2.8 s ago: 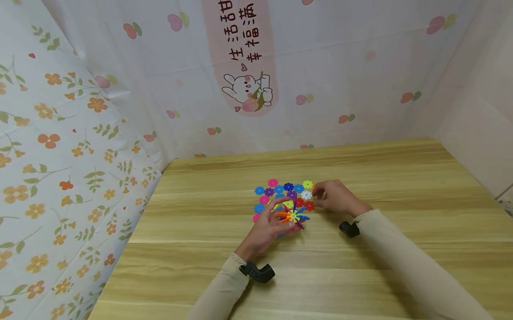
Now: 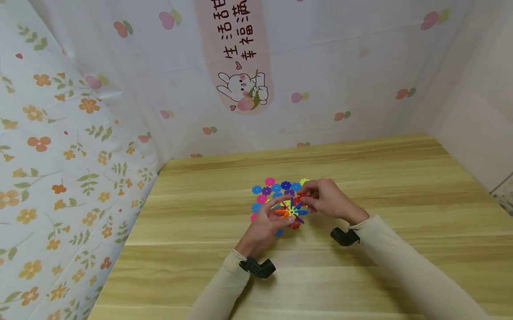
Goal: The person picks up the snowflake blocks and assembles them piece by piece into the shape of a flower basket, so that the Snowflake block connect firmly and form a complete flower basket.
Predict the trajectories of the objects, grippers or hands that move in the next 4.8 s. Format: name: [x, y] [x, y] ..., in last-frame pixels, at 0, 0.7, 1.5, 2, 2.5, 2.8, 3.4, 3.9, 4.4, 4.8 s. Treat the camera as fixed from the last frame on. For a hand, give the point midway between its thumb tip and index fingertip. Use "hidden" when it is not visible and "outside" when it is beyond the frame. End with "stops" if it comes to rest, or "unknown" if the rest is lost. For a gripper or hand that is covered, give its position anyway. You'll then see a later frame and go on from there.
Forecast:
red snowflake block: [299, 199] [296, 198] [287, 196] [287, 194] [288, 194] [289, 195] [291, 198] [290, 199] [281, 202] [281, 203]
white snowflake block: hidden [308, 204] [307, 199] [300, 195] [300, 196] [301, 198] [303, 202] [302, 203] [292, 202] [292, 203]
right hand: [303, 199] [313, 205] [311, 201] [303, 196] [302, 198] [303, 200] [304, 204] [302, 204] [300, 197] [299, 204]

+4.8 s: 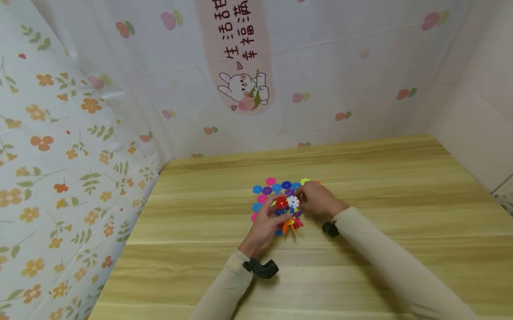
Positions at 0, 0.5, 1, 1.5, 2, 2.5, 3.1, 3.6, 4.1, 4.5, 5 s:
multicolored snowflake block assembly: [289, 216] [289, 218] [288, 218] [287, 216] [287, 216] [287, 215] [288, 214] [288, 214] [280, 211] stops
red snowflake block: [281, 203] [278, 205] [277, 207] [276, 205] [276, 205] [275, 204] [276, 204] [274, 207] [263, 208] stops
white snowflake block: [293, 202] [290, 203] [287, 203] [286, 201] [286, 201] [286, 199] [287, 198] [283, 200] [267, 200] stops
red snowflake block: hidden [298, 199] [299, 202] [305, 205] [300, 203] [298, 199] [296, 202] [294, 200] [277, 197] [274, 195] [278, 195]
red snowflake block: [295, 223] [295, 223] [295, 223] [295, 223] [295, 223] [295, 223] [295, 223] [295, 223] [295, 223] [296, 221] [303, 210]
left hand: [291, 205] [293, 206] [292, 206] [291, 205] [291, 205] [289, 204] [287, 202] [289, 202] [278, 200] [275, 199] [280, 197]
right hand: [300, 203] [299, 203] [301, 203] [309, 204] [304, 201] [301, 200] [301, 206] [297, 198] [298, 220] [297, 220] [307, 209]

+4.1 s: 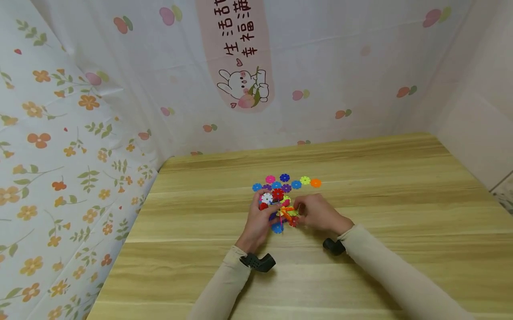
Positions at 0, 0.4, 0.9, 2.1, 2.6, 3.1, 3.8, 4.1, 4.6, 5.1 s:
red snowflake block: [263, 206] [262, 205] [264, 206] [271, 207] [270, 212] [269, 218] hidden hidden hidden hidden
red snowflake block: [277, 195] [274, 193] [279, 193] [287, 196] [283, 201] [271, 197] stops
red snowflake block: [293, 221] [296, 219] [303, 208] [296, 203] [293, 202] [282, 197] [279, 195] [278, 195] [280, 194] [282, 197]
yellow snowflake block: hidden hidden [293, 210] [293, 210] [293, 210] [293, 210] [294, 207] [295, 196] [292, 196] [292, 199]
left hand: [278, 198] [275, 197] [280, 195] [288, 198] [288, 200] [279, 195] [278, 196] [278, 196] [279, 195] [282, 198]
right hand: [298, 218] [297, 218] [307, 207] [300, 201] [294, 198] [296, 198] [300, 207] [302, 197] [296, 196] [296, 199]

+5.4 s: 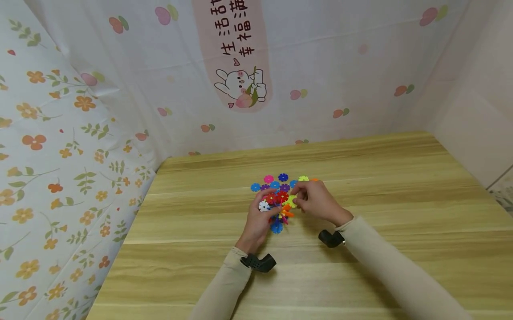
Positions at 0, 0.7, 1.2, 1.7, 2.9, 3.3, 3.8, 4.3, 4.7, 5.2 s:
red snowflake block: [270, 199] [271, 198] [269, 189] [268, 189] [271, 203] [268, 205] [269, 204] [265, 201] stops
yellow snowflake block: [291, 201] [290, 199] [293, 191] [292, 190] [291, 198] [290, 198] [290, 196] [285, 191] stops
orange snowflake block: hidden hidden hidden hidden hidden hidden [313, 181] [314, 187] [303, 190] [295, 193]
left hand: [281, 199] [281, 195] [278, 189] [279, 188] [287, 197] [287, 201] [288, 200] [285, 196] stops
right hand: [295, 200] [295, 197] [297, 188] [295, 189] [293, 193] [303, 184] [318, 183] [317, 187] [306, 189] [299, 191]

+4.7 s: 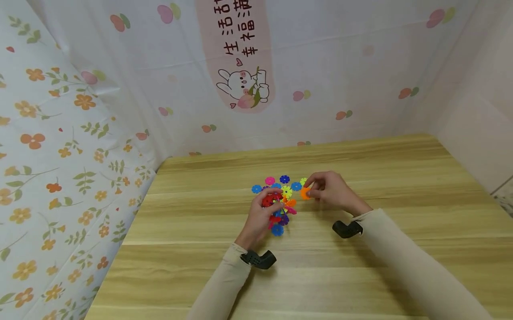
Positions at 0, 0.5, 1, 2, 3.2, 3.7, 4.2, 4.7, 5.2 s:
multicolored snowflake block assembly: [281, 205] [282, 205] [282, 206] [272, 199] [278, 199] stops
red snowflake block: [275, 196] [276, 196] [270, 196] [259, 196] [263, 199] stops
yellow snowflake block: [286, 191] [287, 191] [287, 192] [269, 185] [274, 184] [275, 186] [274, 187] [276, 190] [277, 191]
orange snowflake block: [305, 193] [298, 196] [297, 200] [281, 189] [285, 187] [286, 189] [286, 190] stops
purple snowflake block: [284, 220] [284, 220] [283, 219] [283, 218] [296, 196] [292, 198] [292, 199] [292, 203] [292, 204]
left hand: [286, 197] [287, 197] [288, 199] [270, 192] [278, 193] [282, 194] stops
right hand: [309, 192] [302, 194] [301, 199] [287, 220] [301, 195] [297, 196] stops

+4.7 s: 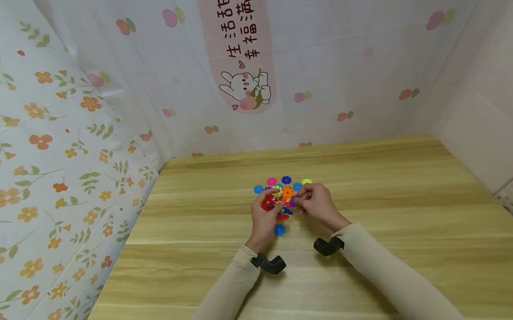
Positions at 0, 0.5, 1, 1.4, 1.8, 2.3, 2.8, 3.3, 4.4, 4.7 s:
multicolored snowflake block assembly: [281, 202] [282, 202] [283, 202] [287, 204] [291, 210] [285, 209] [287, 208] stops
red snowflake block: hidden hidden hidden [295, 215] [305, 215] [299, 212] [300, 212] [300, 208] stops
white snowflake block: hidden hidden hidden [283, 218] [297, 225] [292, 222] [293, 222] [293, 218] stops
yellow snowflake block: [277, 190] [279, 192] [279, 190] [279, 193] [277, 202] [272, 203] [274, 202] stops
orange snowflake block: [289, 192] [290, 193] [290, 193] [290, 189] [285, 200] [279, 198] [282, 198] [278, 196] stops
purple snowflake block: [293, 203] [294, 204] [295, 204] [299, 195] [294, 195] [289, 194] stops
yellow snowflake block: [307, 181] [307, 181] [307, 181] [307, 181] [307, 181] [307, 181] [307, 182] [309, 191] [300, 195] [301, 196]
right hand: [298, 200] [299, 201] [299, 202] [301, 193] [298, 194] [314, 183] [312, 183] [315, 190] [305, 195] [306, 197]

